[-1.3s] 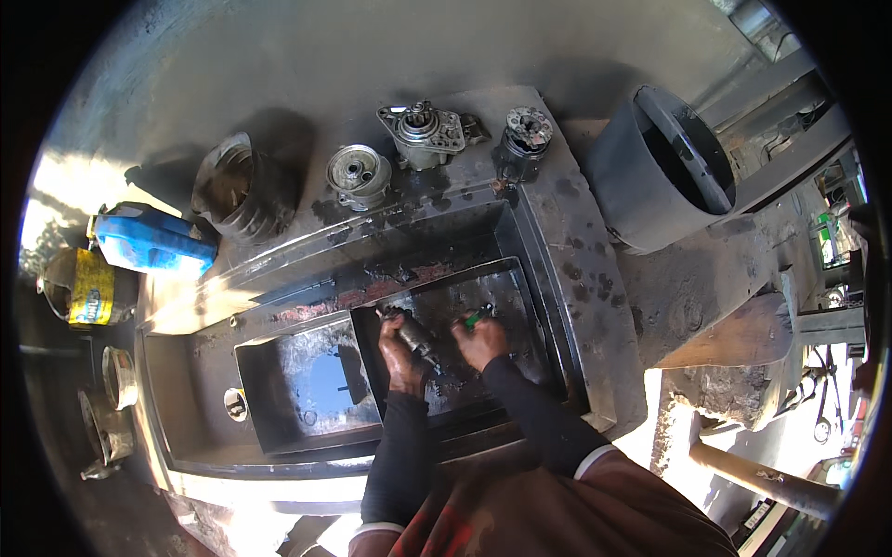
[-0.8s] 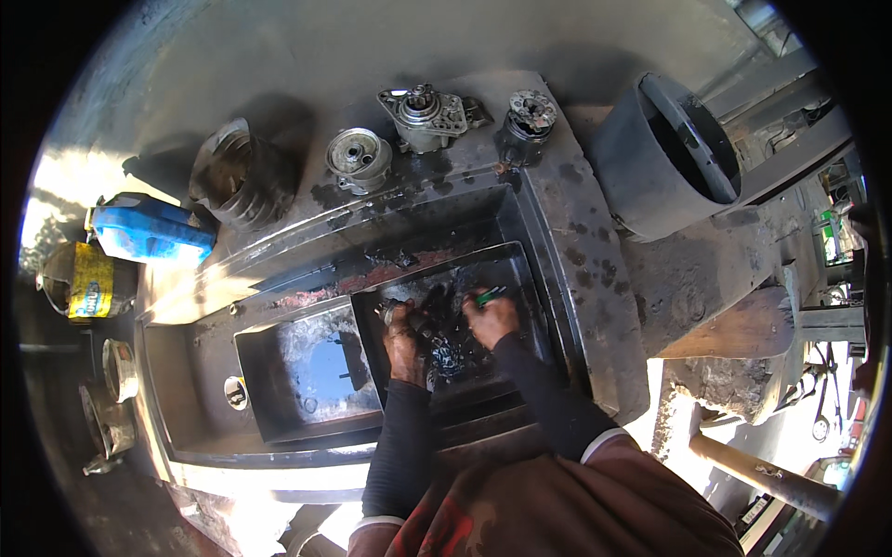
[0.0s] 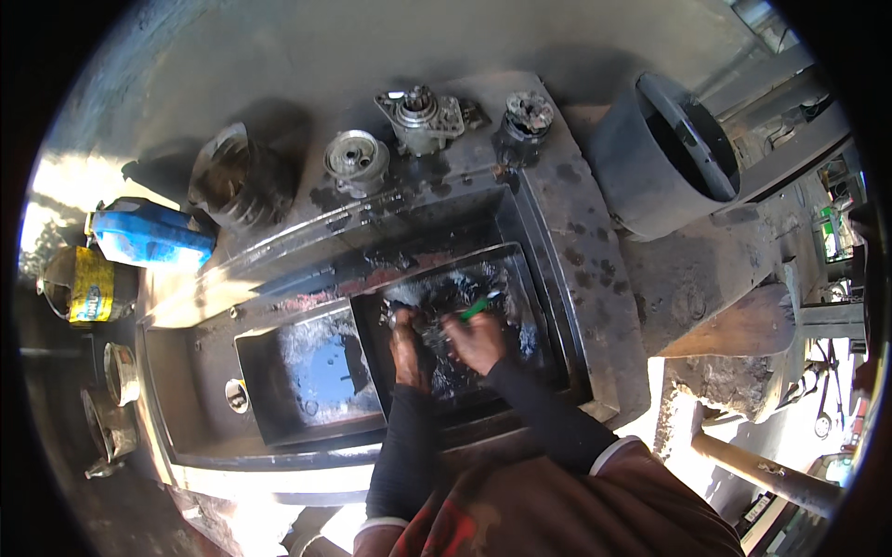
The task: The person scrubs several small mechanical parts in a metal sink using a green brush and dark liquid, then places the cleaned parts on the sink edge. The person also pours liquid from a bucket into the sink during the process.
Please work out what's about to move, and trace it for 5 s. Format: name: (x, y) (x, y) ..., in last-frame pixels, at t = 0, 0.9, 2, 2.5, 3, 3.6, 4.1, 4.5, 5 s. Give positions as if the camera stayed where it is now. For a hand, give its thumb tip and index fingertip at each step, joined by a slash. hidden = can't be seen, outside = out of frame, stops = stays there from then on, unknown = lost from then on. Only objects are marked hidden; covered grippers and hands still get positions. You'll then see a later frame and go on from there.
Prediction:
metal motor armature with shaft: (422, 331) (425, 335) (413, 321) (414, 315) (405, 286) (381, 303) (369, 308) (373, 302) (426, 331)
green-handled brush: (472, 309) (467, 306) (486, 296) stops
round silver metal end cap: (357, 162) (357, 162) (357, 162) (357, 162) (357, 162) (357, 162) (350, 168) (406, 250) (427, 291)
left hand: (405, 309)/(419, 309) (431, 337)/(416, 317) (415, 326)/(419, 317) (390, 298)/(402, 289) (394, 267)/(384, 263) (400, 305)/(364, 284) (358, 300)/(356, 276) (375, 287)/(367, 259) (411, 299)/(416, 288)
right hand: (441, 328)/(450, 327) (454, 317)/(452, 308) (464, 317)/(462, 326) (444, 335)/(443, 322) (439, 338)/(435, 310) (367, 213)/(378, 152) (347, 204)/(350, 139) (400, 291)/(390, 217) (418, 332)/(436, 247)

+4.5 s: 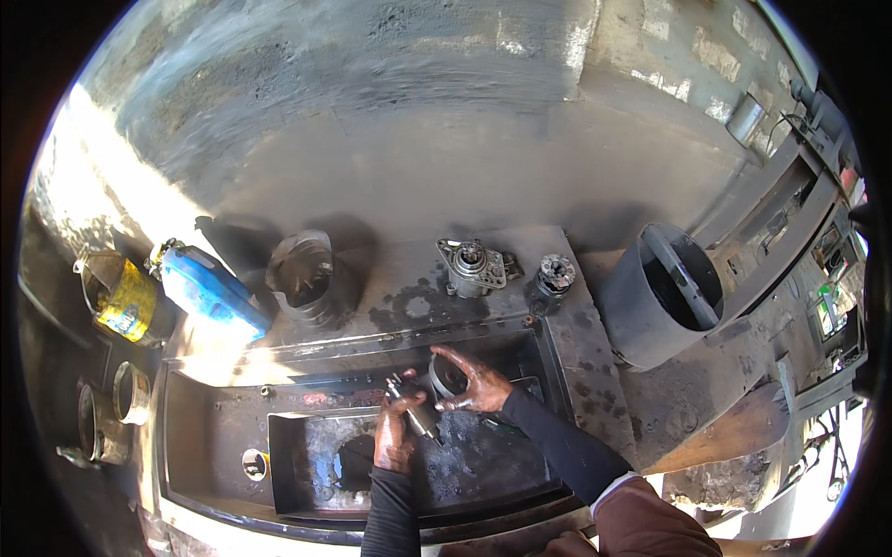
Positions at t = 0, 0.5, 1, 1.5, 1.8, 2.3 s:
metal motor armature with shaft: (415, 412) (454, 441) (438, 453) (421, 451) hidden hidden
round silver metal end cap: (449, 375) (460, 409) (451, 426) (428, 426) (447, 420) (439, 432)
left hand: (420, 400)/(413, 377) (446, 414)/(448, 406) (435, 437)/(436, 413) (411, 432)/(414, 411) (433, 430)/(430, 405) (424, 442)/(416, 420)
right hand: (439, 407)/(438, 345) (451, 441)/(471, 375) (461, 289)/(486, 254) (532, 252)/(557, 243) (532, 260)/(537, 254) (477, 273)/(488, 236)

